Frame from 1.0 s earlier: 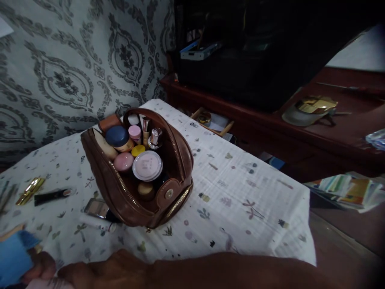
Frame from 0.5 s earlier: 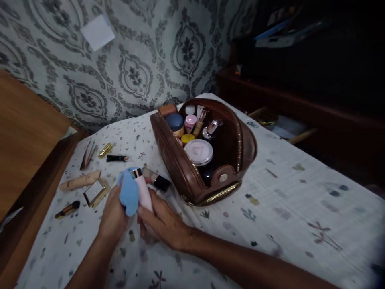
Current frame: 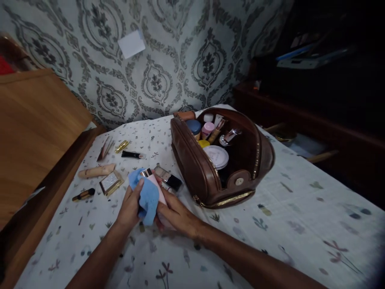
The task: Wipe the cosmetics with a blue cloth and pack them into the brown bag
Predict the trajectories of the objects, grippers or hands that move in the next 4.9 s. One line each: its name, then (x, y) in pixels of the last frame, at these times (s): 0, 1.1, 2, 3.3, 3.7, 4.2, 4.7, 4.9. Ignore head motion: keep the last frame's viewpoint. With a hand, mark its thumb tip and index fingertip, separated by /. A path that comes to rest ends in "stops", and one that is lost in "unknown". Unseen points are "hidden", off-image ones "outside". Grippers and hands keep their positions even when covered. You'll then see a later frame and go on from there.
blue cloth: hidden (133, 209) (131, 204) (137, 220) (131, 223) (121, 245) (127, 219) (125, 214)
pale pink tube: (156, 191) (147, 200) (145, 199) (152, 200) (146, 209) (144, 216) (160, 220) (168, 229)
right hand: (148, 201)/(145, 201) (144, 210)/(146, 206) (143, 210)/(148, 205) (154, 189)/(157, 188) (149, 199)/(149, 193) (148, 203)/(150, 194) (181, 235)/(191, 228) (194, 256)/(194, 243)

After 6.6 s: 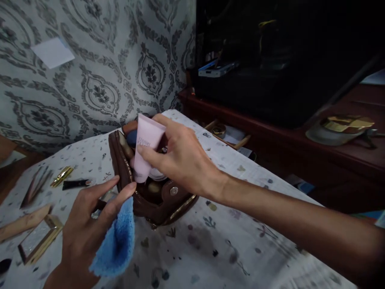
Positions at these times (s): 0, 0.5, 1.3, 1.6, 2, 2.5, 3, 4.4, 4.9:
blue cloth: (117, 242) (119, 238) (122, 231) (121, 233) (126, 231) (126, 229) (127, 230) (126, 232) (124, 233)
pale pink tube: (146, 146) (141, 161) (138, 165) (134, 161) (136, 158) (138, 157) (134, 150) stops
brown leather cosmetic bag: (155, 181) (155, 181) (155, 181) (155, 181) (155, 181) (155, 181) (155, 181) (145, 167) (146, 170)
right hand: (140, 145)/(137, 135) (139, 148)/(134, 141) (135, 146)/(131, 143) (132, 151)/(128, 146) (130, 154)/(135, 154) (136, 148)/(135, 150) (152, 178)/(164, 186) (163, 214)/(178, 199) (182, 216)/(181, 202)

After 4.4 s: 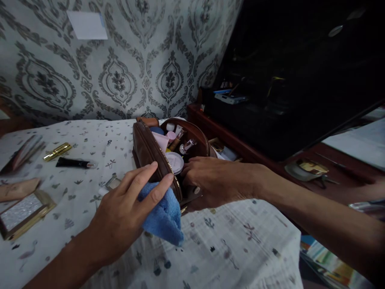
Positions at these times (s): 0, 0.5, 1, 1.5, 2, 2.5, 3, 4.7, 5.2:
blue cloth: (162, 215) (163, 215) (162, 214) (163, 215) (164, 216) (164, 216) (164, 216) (100, 199) (34, 175)
pale pink tube: (161, 142) (161, 142) (161, 142) (160, 141) (205, 145) (192, 159) stops
left hand: (140, 197)/(171, 176) (140, 196)/(171, 176) (137, 199)/(172, 176) (137, 199)/(170, 178) (139, 197)/(172, 176) (140, 196)/(172, 175) (138, 198)/(171, 177) (78, 195)/(100, 167) (22, 164)/(20, 157)
right hand: (186, 207)/(197, 196) (206, 211)/(205, 199) (185, 158)/(182, 159) (163, 134)/(162, 141) (210, 124)/(216, 139) (197, 144)/(195, 147) (193, 145)/(190, 144) (194, 232)/(176, 227) (106, 245)/(105, 257)

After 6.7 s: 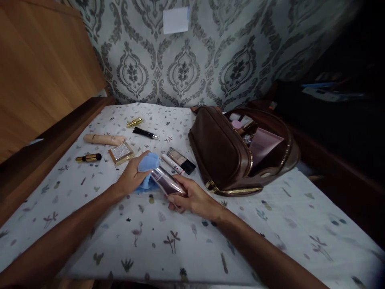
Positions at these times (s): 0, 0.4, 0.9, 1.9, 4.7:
blue cloth: (148, 171) (144, 173) (142, 172) (169, 202) (239, 170)
shiny rose-gold tube: (168, 185) (171, 184) (172, 166) hidden (303, 126)
left hand: (155, 163)/(153, 167) (151, 155)/(152, 163) (144, 149)/(146, 158) (171, 194)/(179, 175) (218, 164)/(263, 153)
right hand: (165, 198)/(168, 191) (170, 186)/(171, 172) (185, 169)/(179, 160) (181, 173)/(175, 164) (306, 123)/(298, 135)

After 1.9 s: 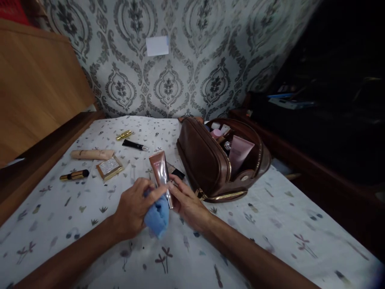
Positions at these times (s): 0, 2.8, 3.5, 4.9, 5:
blue cloth: (157, 215) (218, 176) (216, 177) (191, 172) (191, 172)
shiny rose-gold tube: (161, 176) (319, 131) (246, 140) hidden hidden
left hand: (159, 206)/(166, 185) (201, 172)/(237, 159) (199, 173)/(233, 159) (192, 155)/(201, 136) (192, 155)/(201, 137)
right hand: (167, 183)/(162, 175) (265, 132)/(261, 142) (223, 139)/(216, 135) (254, 128)/(246, 129) (244, 123)/(235, 125)

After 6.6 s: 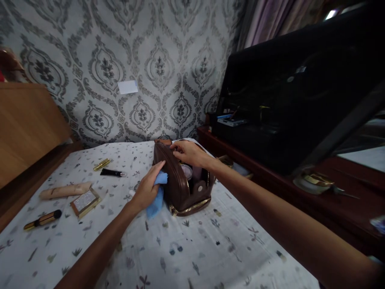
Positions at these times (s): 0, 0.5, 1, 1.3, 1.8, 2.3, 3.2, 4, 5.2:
blue cloth: (156, 197) (156, 196) (157, 197) (157, 198) (156, 198) (157, 197) (157, 198) (155, 200) (167, 218)
left hand: (156, 183)/(166, 161) (155, 184)/(165, 162) (154, 186)/(164, 163) (154, 186)/(164, 164) (153, 187)/(163, 166) (153, 187)/(163, 166) (154, 186)/(163, 167) (152, 187)/(159, 170) (177, 236)/(184, 222)
right hand: (175, 153)/(170, 150) (172, 150)/(165, 150) (169, 150)/(163, 148) (176, 149)/(171, 143) (168, 149)/(164, 149) (165, 150)/(162, 147) unknown

